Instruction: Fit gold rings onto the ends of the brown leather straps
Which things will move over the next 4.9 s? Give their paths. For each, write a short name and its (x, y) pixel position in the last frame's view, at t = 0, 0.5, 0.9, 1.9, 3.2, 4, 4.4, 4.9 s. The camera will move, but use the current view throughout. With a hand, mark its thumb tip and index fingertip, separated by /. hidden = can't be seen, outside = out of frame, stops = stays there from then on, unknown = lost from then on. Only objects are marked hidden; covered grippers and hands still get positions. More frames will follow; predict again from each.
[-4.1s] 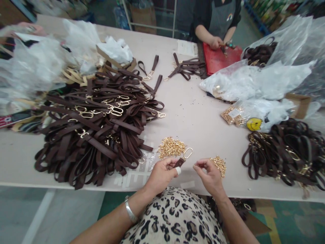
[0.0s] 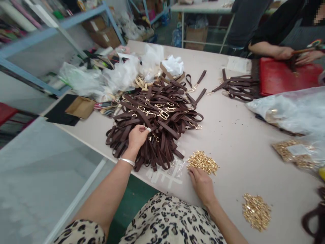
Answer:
brown leather strap with gold clasp: (146, 134) (145, 155) (161, 168) (177, 167) (197, 171) (214, 186) (203, 188) (209, 189)
left hand: (150, 129)/(147, 128) (150, 130)/(154, 130) (169, 152)/(174, 147) (186, 165)/(190, 158) (196, 178)/(207, 169) (210, 191)/(221, 184) (209, 178)/(211, 180) (222, 189)/(219, 182)
right hand: (191, 172)/(190, 169) (190, 171)/(190, 171) (191, 173)/(190, 173) (202, 171)/(202, 171) (200, 176)/(200, 174) (215, 189)/(221, 189) (252, 199)/(250, 195) (247, 195)/(244, 192)

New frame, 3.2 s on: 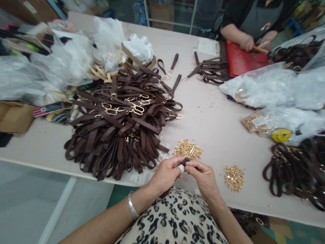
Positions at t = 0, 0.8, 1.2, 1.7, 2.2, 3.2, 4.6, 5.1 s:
brown leather strap with gold clasp: (183, 163) (200, 173) (190, 178) (197, 178) (199, 170) (194, 167) hidden hidden
left hand: (182, 172)/(192, 159) (198, 179)/(206, 169) (195, 167)/(197, 167) (208, 174)/(204, 168) (206, 173)/(206, 165) (193, 176)/(199, 168) unknown
right hand: (186, 168)/(186, 166) (202, 175)/(207, 174) (231, 172)/(229, 169) (227, 169)/(225, 168) (217, 168)/(218, 163) (201, 170)/(199, 170) unknown

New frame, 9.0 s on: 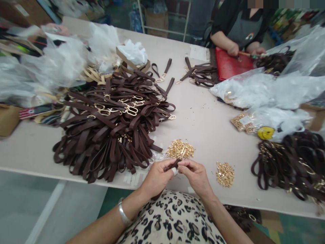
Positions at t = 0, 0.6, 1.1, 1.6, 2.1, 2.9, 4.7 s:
brown leather strap with gold clasp: (172, 165) (179, 169) (182, 177) (187, 172) (185, 166) (182, 165) hidden
left hand: (175, 171)/(182, 163) (184, 167)/(184, 159) (191, 170)/(190, 162) (195, 175)/(194, 168) (187, 173)/(191, 164) (180, 172)/(187, 165) (139, 145)/(141, 139)
right hand: (178, 167)/(178, 167) (205, 161)/(206, 160) (220, 162)/(217, 160) (220, 164)/(217, 161) (193, 168)/(193, 167) (187, 167)/(192, 163) (222, 157)/(220, 154)

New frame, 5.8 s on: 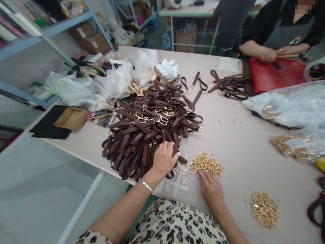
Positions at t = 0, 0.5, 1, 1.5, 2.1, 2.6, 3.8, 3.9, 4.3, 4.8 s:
brown leather strap with gold clasp: hidden (177, 150) (175, 156) (182, 172) (187, 186) (199, 185) (203, 187) (202, 188) (203, 184) (202, 185)
left hand: (176, 154)/(174, 146) (178, 149)/(178, 145) (178, 149)/(178, 147) (187, 172)/(191, 168) (196, 181)/(199, 172) (201, 187)/(210, 176) (210, 187)/(218, 174) (212, 185)/(219, 176) (211, 185)/(219, 176) (211, 179)/(215, 172)
right hand: (201, 179)/(198, 171) (206, 179)/(204, 179) (219, 194)/(216, 190) (219, 190)/(217, 187) (208, 182)/(206, 185) (211, 187)/(211, 183) (216, 187)/(211, 177) (216, 188)/(208, 180) (213, 187)/(206, 182) (213, 183)/(210, 179)

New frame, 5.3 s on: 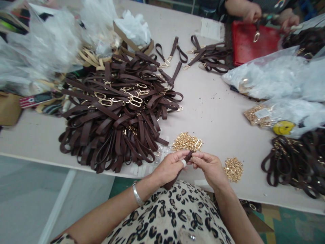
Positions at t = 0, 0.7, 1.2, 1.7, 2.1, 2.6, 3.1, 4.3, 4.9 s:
brown leather strap with gold clasp: (185, 161) (187, 162) (179, 170) (190, 170) (190, 168) (188, 168) (191, 169) (188, 169) (189, 168)
left hand: (189, 163)/(196, 152) (183, 168)/(190, 156) (189, 161)/(188, 154) (200, 173)/(196, 167) (196, 172)/(196, 164) (192, 173)/(193, 166) (193, 177)/(198, 171) (184, 175)/(195, 170) (186, 177)/(196, 169)
right hand: (193, 158)/(192, 157) (190, 162)/(194, 162) (234, 182)/(234, 178) (222, 171)/(219, 168) (223, 176)/(218, 170) (222, 175)/(220, 170) (208, 174)/(211, 172) (193, 172)/(199, 169) (195, 175)/(189, 169)

